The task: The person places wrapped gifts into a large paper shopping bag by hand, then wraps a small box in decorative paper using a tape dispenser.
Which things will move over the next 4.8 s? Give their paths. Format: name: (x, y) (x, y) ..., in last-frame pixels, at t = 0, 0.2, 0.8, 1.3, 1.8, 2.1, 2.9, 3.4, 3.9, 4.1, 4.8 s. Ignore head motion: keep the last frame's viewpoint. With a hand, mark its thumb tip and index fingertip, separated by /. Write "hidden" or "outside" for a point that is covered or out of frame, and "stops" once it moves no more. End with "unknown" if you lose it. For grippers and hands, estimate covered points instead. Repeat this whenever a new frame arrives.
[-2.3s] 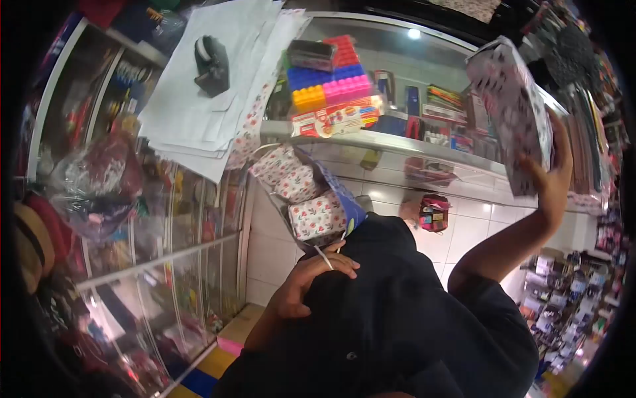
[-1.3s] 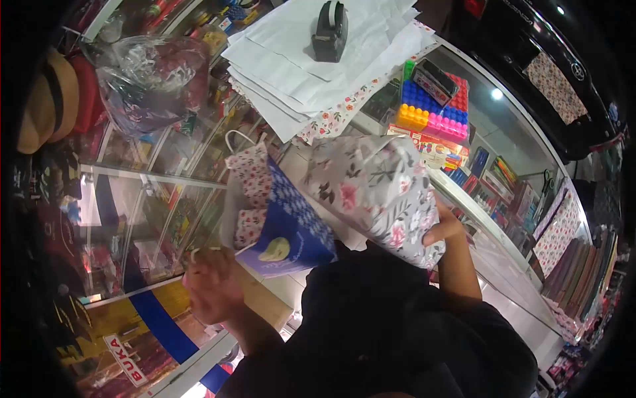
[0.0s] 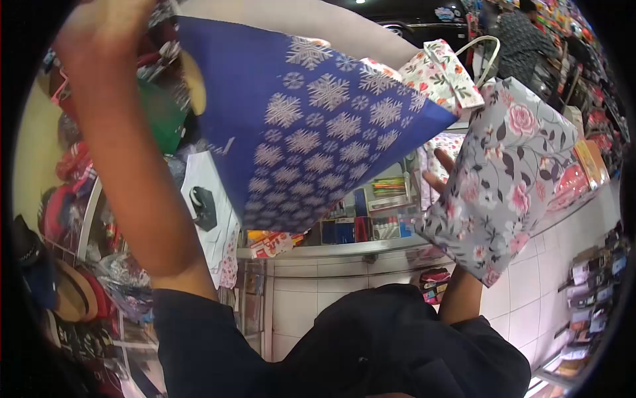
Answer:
blue snowflake paper shopping bag: (313, 124) (412, 117) (335, 138) (299, 154) (299, 154) (299, 154) (290, 161) (303, 153) (314, 164) (312, 167) (320, 154)
gift wrapped in grey rose-patterned paper: (502, 179) (526, 174) (509, 139) (355, 49) (259, 65) (369, 25) (304, 77) (305, 43) (289, 96) (292, 95) (285, 100)
right hand: (506, 174)/(464, 146) (539, 184)/(501, 143) (534, 221)/(517, 182) (367, 72)/(359, 50) (329, 66)/(329, 46) (417, 23)/(393, 7) (313, 115)/(327, 69) (326, 92)/(326, 37) (347, 92)/(317, 54) (361, 96)/(321, 65) (334, 112)/(285, 54)

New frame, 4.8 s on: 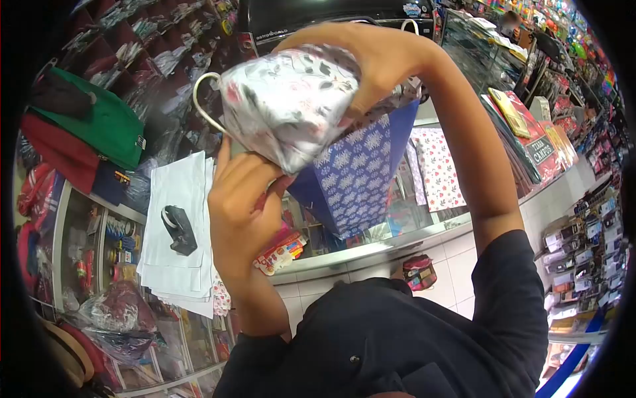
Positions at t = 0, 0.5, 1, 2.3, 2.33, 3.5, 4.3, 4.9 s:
blue snowflake paper shopping bag: (353, 169) (346, 168) (340, 161) (348, 156) (348, 155) (414, 373) (392, 340) (465, 305)
gift wrapped in grey rose-patterned paper: (293, 104) (319, 111) (323, 106) (332, 93) (334, 91) outside (403, 356) (474, 306)
left hand: (282, 178)/(284, 169) (289, 176)/(292, 162) (237, 128)/(186, 116) (172, 102)/(201, 54) (159, 107)/(193, 53) unknown
right hand: (345, 118)/(286, 50) (340, 133)/(311, 74) outside (402, 15)/(405, 36) (409, 11)/(409, 31) (592, 299)/(578, 270) (451, 341)/(445, 339) (500, 292)/(497, 300)

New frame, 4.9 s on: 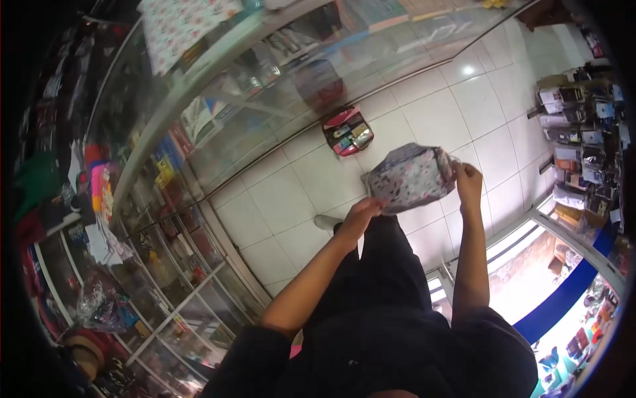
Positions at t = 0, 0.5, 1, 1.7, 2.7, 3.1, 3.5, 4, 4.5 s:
blue snowflake paper shopping bag: (410, 175) (415, 121) (404, 121) (409, 119) stops
gift wrapped in grey rose-patterned paper: (409, 182) (416, 125) (405, 122) (412, 118) stops
brown and pink paper bag of goods: (348, 131) (348, 131) (348, 131) (348, 131) (342, 144) (330, 161) (299, 195) (303, 195) (263, 215)
left hand: (377, 207)/(384, 202) (391, 132)/(393, 135) (377, 121)/(380, 121) (355, 159)/(358, 158) (313, 208)/(319, 204) (304, 213)/(312, 209) (303, 212)/(309, 207) (304, 218)/(308, 217) (263, 236)/(267, 236)
right hand: (453, 161)/(451, 173) (447, 118)/(446, 124) (426, 117)/(426, 120) (396, 124)/(399, 115) (346, 167)/(345, 166) (328, 190)/(331, 189) (307, 217)/(311, 215) (311, 180)/(314, 174) (254, 199)/(259, 196)

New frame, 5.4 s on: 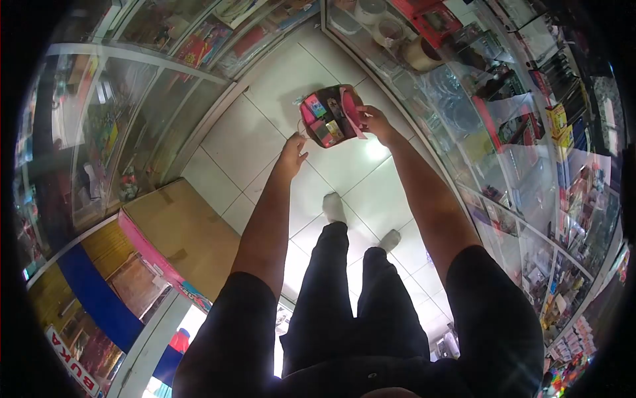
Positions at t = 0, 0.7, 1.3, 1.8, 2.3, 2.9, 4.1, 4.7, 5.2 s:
left hand: (302, 138)/(301, 136) (387, 275)/(389, 228) (564, 318)/(596, 271) unknown
right hand: (359, 118)/(353, 109) (390, 259)/(386, 236) (579, 327)/(584, 308) unknown

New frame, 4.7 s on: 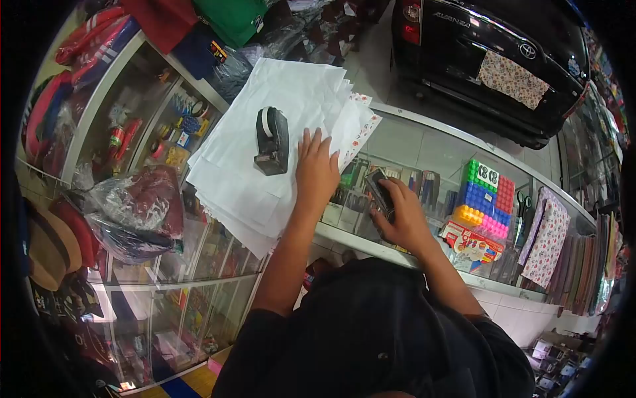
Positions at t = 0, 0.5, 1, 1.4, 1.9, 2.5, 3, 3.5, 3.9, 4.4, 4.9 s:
white-backed sheet of wrapping paper: (278, 139) (278, 139) (278, 139) (278, 139) (278, 139) (278, 139) (278, 139) (278, 139) (278, 139) (278, 139) (283, 125)
left hand: (336, 155)/(326, 138) (330, 153)/(333, 138) (334, 151)/(342, 130) (342, 162)/(353, 135) (327, 146)/(307, 126) (327, 157)/(319, 135) (315, 147)/(318, 135) (346, 166)/(343, 147) (288, 172)/(251, 157) (286, 164)/(260, 161) (283, 167)/(257, 166)
right hand: (376, 214)/(383, 182) (376, 217)/(382, 180) (376, 219)/(383, 183) (376, 220)/(383, 183) (375, 222)/(382, 183) (376, 220)/(382, 182) (376, 221)/(383, 183) (377, 221)/(384, 182) (373, 218)/(383, 182) (315, 155)/(315, 137) (305, 134)/(318, 144)

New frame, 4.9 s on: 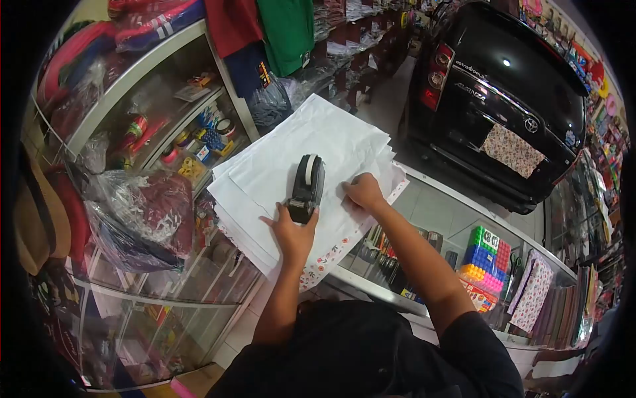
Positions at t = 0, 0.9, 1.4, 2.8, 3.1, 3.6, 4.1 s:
small dark box: hidden (407, 246) hidden (453, 288) (529, 285) (484, 288) (427, 260)
white-backed sheet of wrapping paper: (318, 169) (446, 136) (417, 218) (399, 222) (414, 239) (410, 253) (410, 253)
left hand: (315, 211)/(288, 204) (317, 215)/(290, 201) (347, 233)/(342, 193) (350, 239)/(357, 231) (406, 292)/(403, 274) (459, 302)/(453, 273) (414, 275)/(413, 245)
right hand: (340, 184)/(350, 196) (479, 145)/(474, 145) (470, 222)/(466, 214) (436, 304)/(447, 275) (519, 311)/(513, 284) (450, 314)/(469, 278) (479, 285)/(491, 262)

